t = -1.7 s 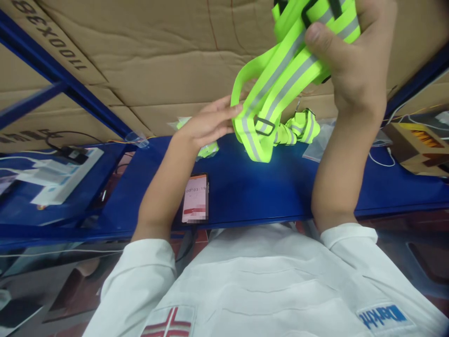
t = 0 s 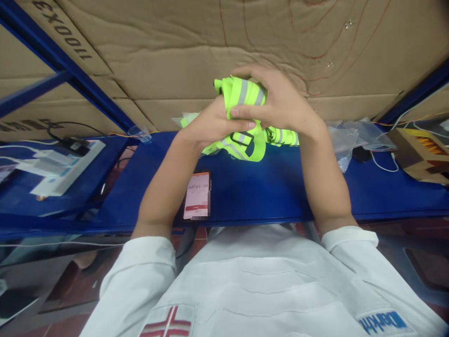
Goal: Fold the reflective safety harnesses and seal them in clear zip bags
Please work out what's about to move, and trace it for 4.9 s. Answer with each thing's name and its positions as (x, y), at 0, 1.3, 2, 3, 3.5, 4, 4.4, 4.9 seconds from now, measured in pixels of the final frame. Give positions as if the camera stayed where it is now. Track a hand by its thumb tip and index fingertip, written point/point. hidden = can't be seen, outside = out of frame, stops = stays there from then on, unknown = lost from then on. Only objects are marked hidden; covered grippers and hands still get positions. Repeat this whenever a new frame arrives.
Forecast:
neon yellow reflective harness: (241, 114) (247, 107) (241, 91) (248, 59) (237, 62) (238, 60) (240, 61) (239, 72)
left hand: (263, 129)/(259, 113) (260, 148)/(262, 130) (260, 122)/(260, 116) unknown
right hand: (230, 113)/(224, 82) (242, 75)/(243, 84) (233, 92)/(236, 73) (249, 43)/(232, 54) unknown

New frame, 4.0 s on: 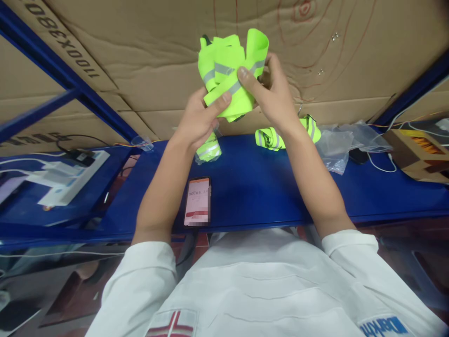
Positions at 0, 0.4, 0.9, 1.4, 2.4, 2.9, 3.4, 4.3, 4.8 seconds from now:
neon yellow reflective harness: (232, 75) (233, 75) (232, 85) (224, 89) (209, 78) (229, 99) (251, 139) (241, 145) (227, 105)
clear zip bag: hidden hidden hidden hidden (314, 155) (319, 155) (239, 112) (262, 95) (232, 55)
left hand: (237, 95)/(235, 84) (229, 93)/(230, 87) (226, 118)/(230, 91) (220, 121)/(224, 90) (219, 104)/(214, 77) (235, 119)/(233, 96) (252, 151)/(257, 128) (247, 147)/(249, 120) unknown
right hand: (235, 71)/(244, 67) (249, 61)/(236, 49) (254, 52)/(242, 75) (241, 31)/(245, 84) unknown

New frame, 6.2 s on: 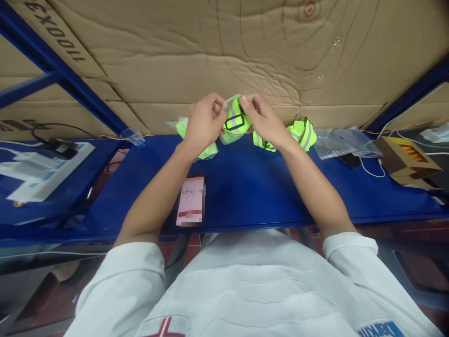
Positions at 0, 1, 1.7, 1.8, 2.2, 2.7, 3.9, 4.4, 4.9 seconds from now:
neon yellow reflective harness: (235, 122) (225, 143) (211, 123) (208, 123) (206, 111) (226, 119) (238, 125) (230, 126) (231, 128)
clear zip bag: (235, 120) (227, 138) (214, 112) (211, 112) (206, 94) (222, 98) (238, 115) (228, 116) (228, 118)
left hand: (237, 107)/(227, 111) (245, 112)/(228, 110) (226, 82)/(228, 87) (228, 91)/(230, 86) (206, 62)/(216, 58) (238, 93)/(226, 83) (226, 89)/(219, 87) (227, 82)/(219, 84) (226, 86)/(222, 87)
right hand: (233, 102)/(242, 113) (225, 121)/(231, 132) (214, 95)/(208, 96) (204, 95)/(215, 110) (225, 67)/(220, 77) (243, 97)/(247, 109) (266, 99)/(273, 94) (251, 99)/(264, 98) (246, 102)/(259, 105)

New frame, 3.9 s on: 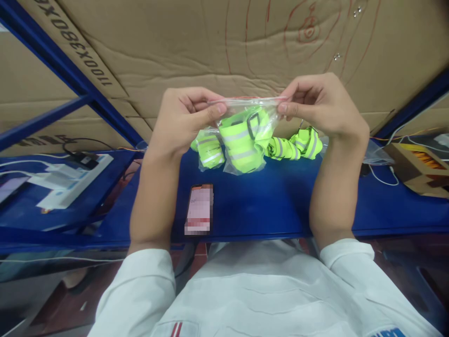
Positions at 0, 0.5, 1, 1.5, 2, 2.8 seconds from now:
neon yellow reflective harness: (246, 139) (237, 139) (238, 140) (234, 147) (237, 149) (238, 154)
clear zip bag: (247, 133) (239, 133) (238, 135) (233, 141) (235, 142) (237, 149)
left hand: (235, 108)/(228, 106) (235, 101)/(228, 102) (234, 104)/(231, 105) (240, 108)/(235, 112) (244, 110)/(240, 114) (248, 118)/(240, 121)
right hand: (271, 115)/(278, 109) (257, 115)/(269, 113) (252, 118)/(264, 119) (245, 127)/(256, 126) (244, 124)/(251, 124) (242, 124)/(247, 127)

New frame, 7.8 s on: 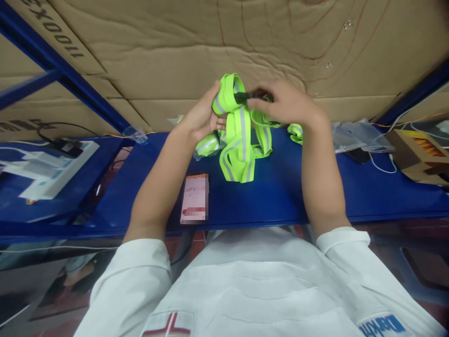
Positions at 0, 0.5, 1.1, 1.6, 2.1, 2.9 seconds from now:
neon yellow reflective harness: (242, 126) (296, 113) (255, 147) (242, 153) (252, 151) (253, 153)
left hand: (226, 80)/(241, 110) (252, 106)/(246, 54) (240, 109)/(235, 103) (229, 88)/(234, 102) (250, 113)/(253, 77) (246, 120)/(255, 101)
right hand: (249, 104)/(251, 103) (297, 54)/(298, 74) (279, 61)/(270, 78) (246, 109)/(247, 103) unknown

